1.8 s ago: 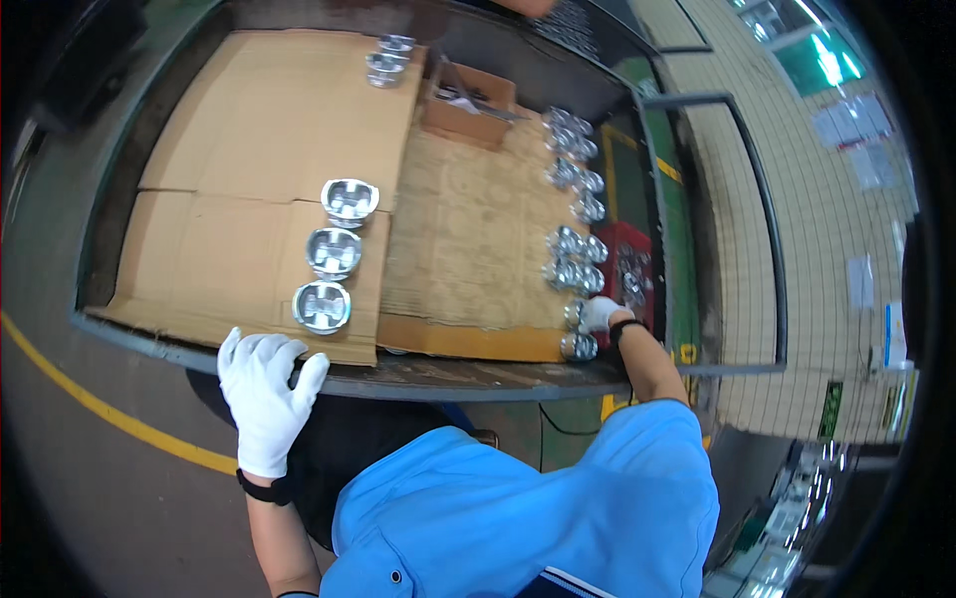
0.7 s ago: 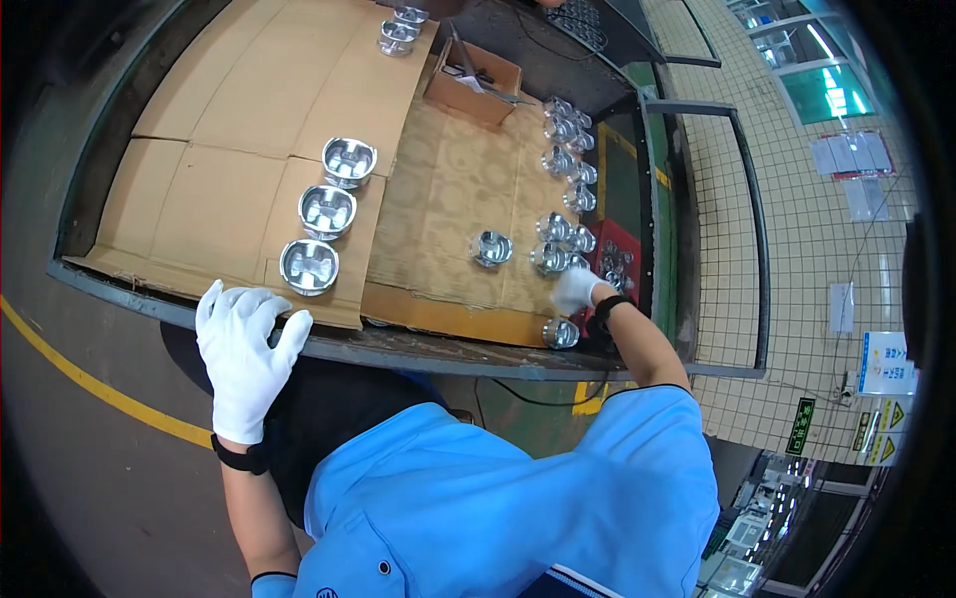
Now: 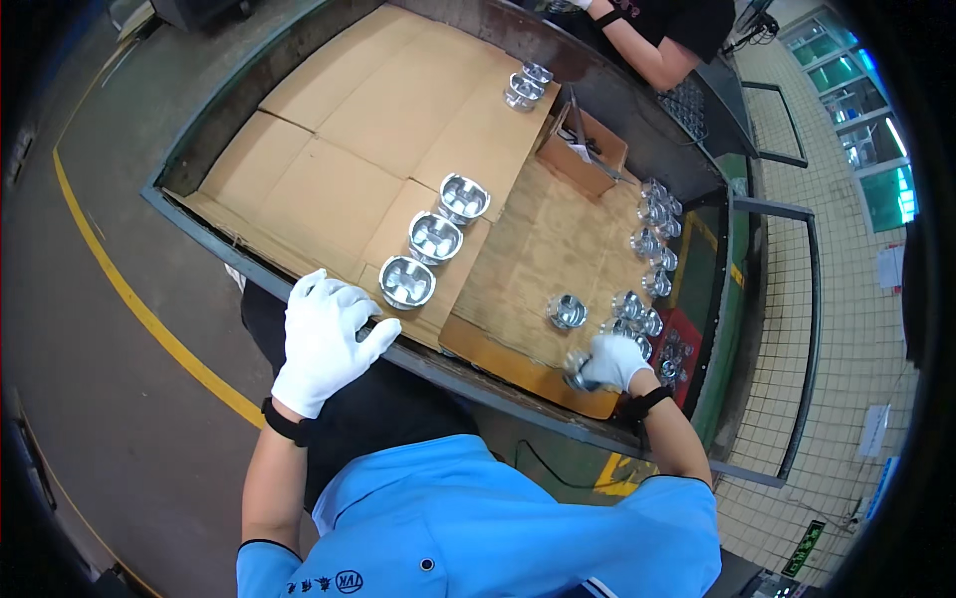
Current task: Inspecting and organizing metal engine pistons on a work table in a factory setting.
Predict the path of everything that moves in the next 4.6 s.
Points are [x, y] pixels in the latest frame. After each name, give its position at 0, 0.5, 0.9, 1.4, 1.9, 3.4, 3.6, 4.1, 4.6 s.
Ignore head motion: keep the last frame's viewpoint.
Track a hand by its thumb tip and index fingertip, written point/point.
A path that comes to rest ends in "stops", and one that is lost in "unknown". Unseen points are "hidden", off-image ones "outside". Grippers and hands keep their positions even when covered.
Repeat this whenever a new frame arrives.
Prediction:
silver metal piston: [583, 371] [358, 358] [257, 367] [296, 338] [296, 336] [295, 340] [276, 368] [268, 365] [267, 364]
left hand: [391, 325]/[371, 314] [280, 306]/[355, 259] [192, 363]/[230, 300] [207, 398]/[244, 334] [217, 386]/[251, 334] [223, 355]/[307, 300] [208, 365]/[281, 295] [197, 384]/[256, 296] [233, 424]/[232, 308]
right hand: [581, 365]/[599, 363] [366, 333]/[384, 306] [283, 404]/[266, 368] [328, 325]/[303, 336] [340, 324]/[316, 343] [326, 341]/[301, 321] [313, 355]/[281, 321] [304, 381]/[264, 300] [316, 372]/[265, 310]

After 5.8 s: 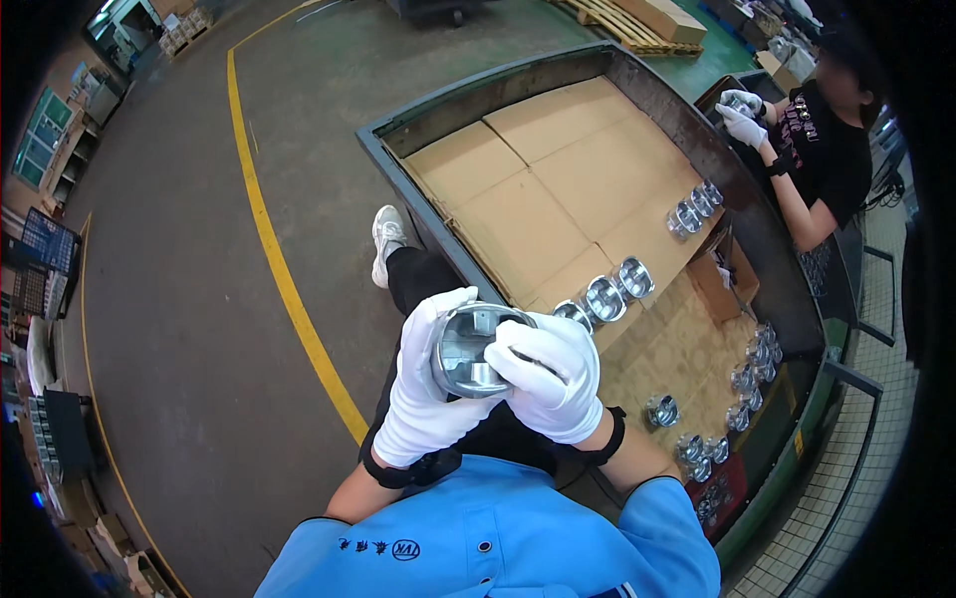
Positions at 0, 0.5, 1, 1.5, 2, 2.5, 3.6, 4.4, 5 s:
silver metal piston: [481, 351] [476, 350] [473, 367] [471, 360] [458, 372] [454, 356] [469, 353] [429, 342] [432, 343]
left hand: [515, 397]/[425, 294] [497, 408]/[451, 285] [463, 408]/[454, 310] [500, 416]/[448, 312] [452, 388]/[452, 328] [455, 371]/[443, 322] [487, 390]/[444, 286] [377, 367]/[445, 284] [408, 383]/[404, 277]
right hand: [496, 370]/[483, 349] [482, 384]/[482, 337] [485, 414]/[465, 396] [486, 383]/[491, 358] [480, 386]/[474, 319] [476, 376]/[482, 290] [500, 373]/[483, 351] [463, 403]/[492, 331] [470, 391]/[496, 299]

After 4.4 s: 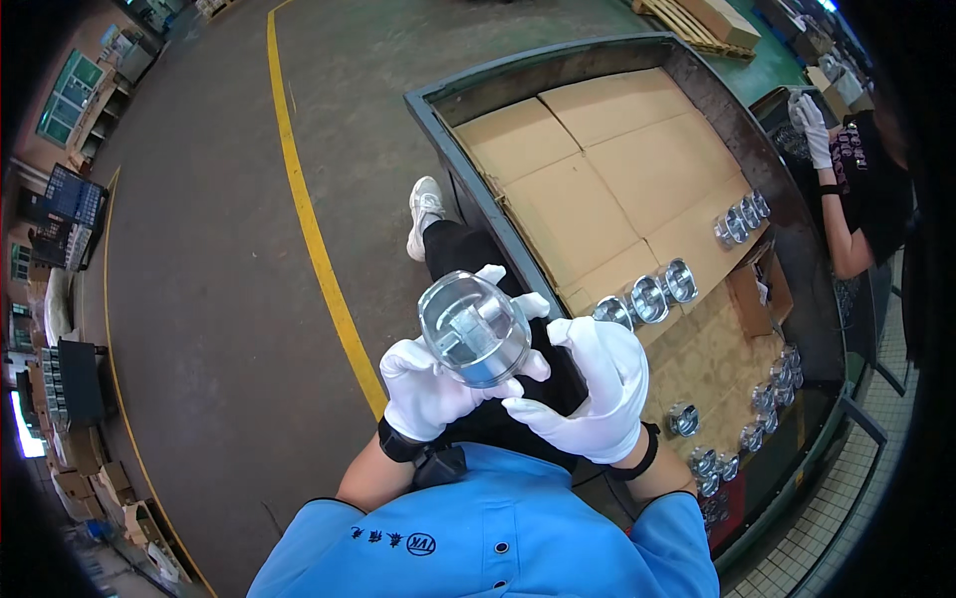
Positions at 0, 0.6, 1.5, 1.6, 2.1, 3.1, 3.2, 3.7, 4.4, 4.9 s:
silver metal piston: [475, 329] [472, 327] [720, 329] [722, 327] [706, 285] [619, 243] [603, 245] [595, 249] [596, 247] [599, 258]
silver metal piston: [647, 299] [647, 299] [647, 299] [647, 299] [647, 299] [643, 299] [640, 299] [657, 288] [667, 287] [667, 287]
silver metal piston: [678, 281] [678, 281] [678, 281] [678, 281] [678, 281] [678, 281] [678, 281] [692, 271] stops
left hand: [417, 352]/[497, 267] [451, 374]/[455, 256] [575, 362]/[586, 328] [576, 362]/[581, 330] [569, 363]/[578, 332] [585, 275]/[589, 258] [583, 291]/[589, 266] [579, 293]/[581, 268] [568, 270]/[579, 256] [569, 266]/[569, 260]
right hand: [506, 399]/[550, 328] [512, 386]/[550, 290] [730, 342]/[728, 326] [728, 339]/[725, 327] [713, 297]/[706, 294] [652, 298]/[655, 281] [647, 299]/[647, 281] [669, 285]/[667, 275] [605, 320]/[637, 283] [593, 287]/[603, 286]

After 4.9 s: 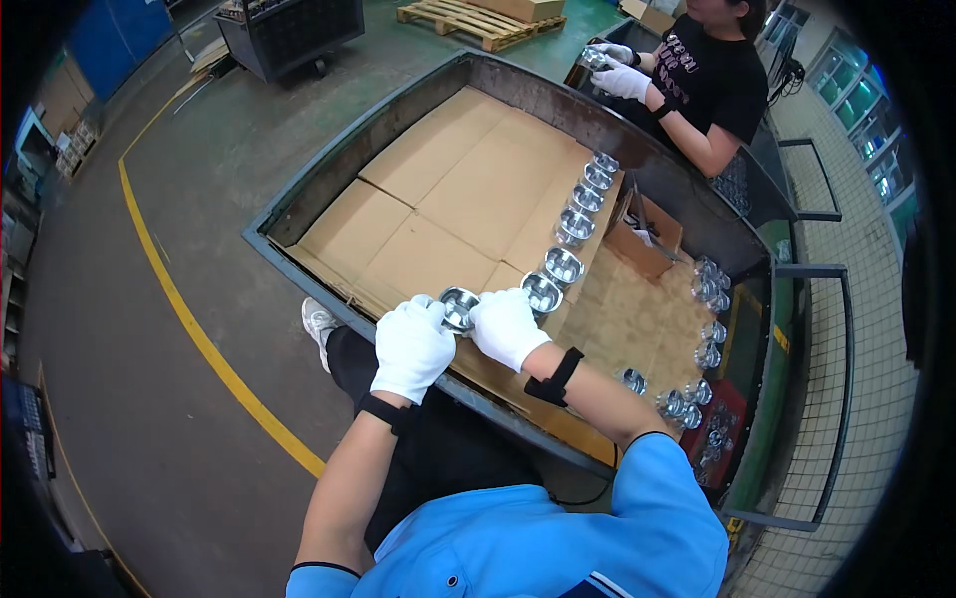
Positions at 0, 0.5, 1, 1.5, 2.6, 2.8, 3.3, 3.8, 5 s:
silver metal piston: [633, 383] [632, 383] [630, 383] [628, 383] [424, 391] [351, 410] [399, 415] [401, 408] [376, 417]
left hand: [440, 325]/[438, 319] [441, 331]/[438, 330] [440, 332]/[435, 331] [437, 336]/[434, 334] [370, 330]/[444, 322] [282, 362]/[353, 340] [325, 421]/[321, 375] [357, 426]/[354, 394] [332, 384]/[375, 353]
right hand: [476, 327]/[485, 320] [520, 289]/[523, 283] [574, 278]/[570, 272] [631, 390]/[642, 363] [463, 389]/[450, 331] [417, 415]/[396, 405] [427, 407]/[398, 404] [433, 430]/[411, 418] [447, 384]/[419, 371]

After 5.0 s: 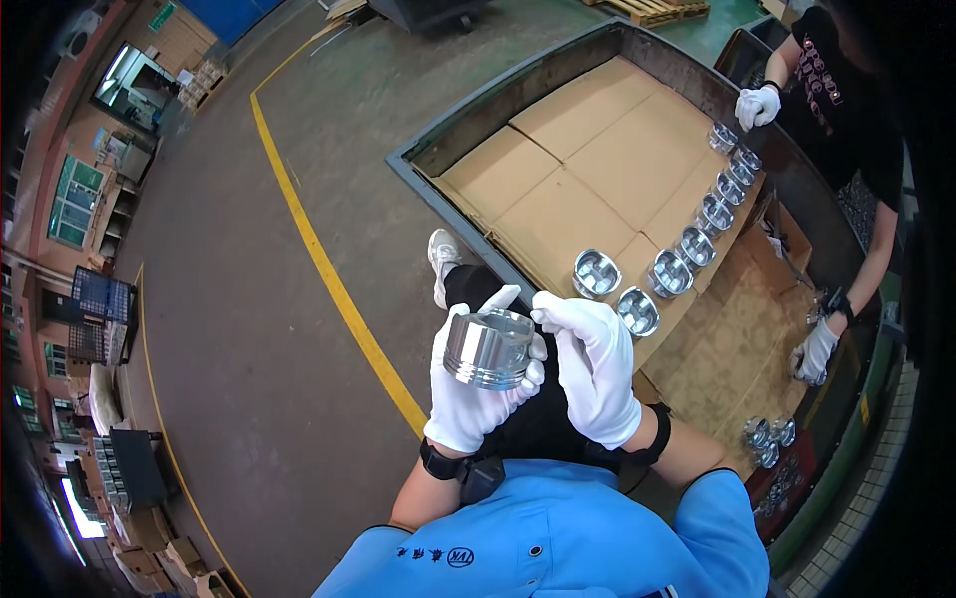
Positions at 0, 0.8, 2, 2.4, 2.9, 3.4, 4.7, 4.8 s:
silver metal piston: [488, 348] [494, 347] [507, 351] [500, 371] [491, 361] [492, 361] [464, 356] [464, 356]
left hand: [451, 308]/[503, 287] [406, 323]/[476, 291] [462, 393]/[457, 294] [487, 372]/[488, 324] [495, 363]/[470, 332] [495, 363]/[473, 314] [417, 371]/[478, 303] [416, 371]/[479, 303]
right hand: [570, 331]/[547, 308] [503, 378]/[520, 293] [512, 380]/[532, 331] [508, 390]/[517, 326] [512, 378]/[503, 302] [517, 372]/[503, 321] [485, 413]/[497, 335] [485, 413]/[496, 338]

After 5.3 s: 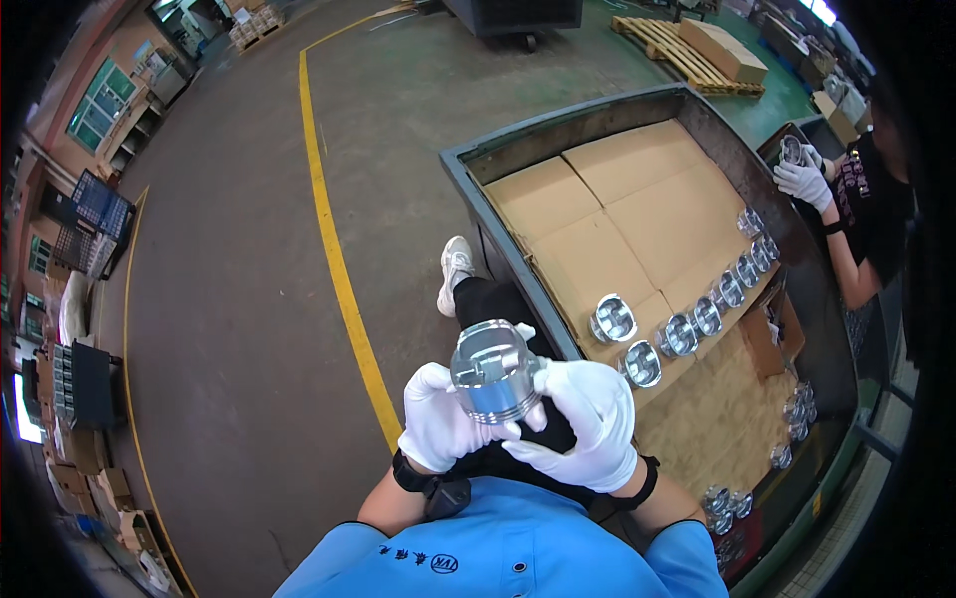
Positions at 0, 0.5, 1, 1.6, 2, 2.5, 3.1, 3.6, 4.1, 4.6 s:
silver metal piston: [496, 372] [495, 385] [511, 378] [631, 332] [649, 295] stops
silver metal piston: [717, 499] [717, 499] [717, 499] [717, 499] [717, 499] [713, 500] [710, 501] [685, 467] [714, 442] [616, 361]
left hand: [435, 369]/[521, 337] [436, 381]/[524, 349] [496, 423]/[477, 306] [586, 384]/[591, 305] [590, 386]/[592, 358] [590, 382]/[590, 357] [581, 377]/[580, 358] [583, 378]/[581, 357] [587, 377]/[583, 359] [553, 380]/[562, 340]
right hand: [508, 438]/[534, 385] [514, 457]/[534, 428] [514, 434]/[572, 328] [615, 351]/[657, 281] [637, 306]/[664, 276] [683, 317]/[709, 288] [708, 512]/[708, 511] [684, 464]/[686, 469] [714, 431]/[716, 431] [661, 342]/[618, 313]

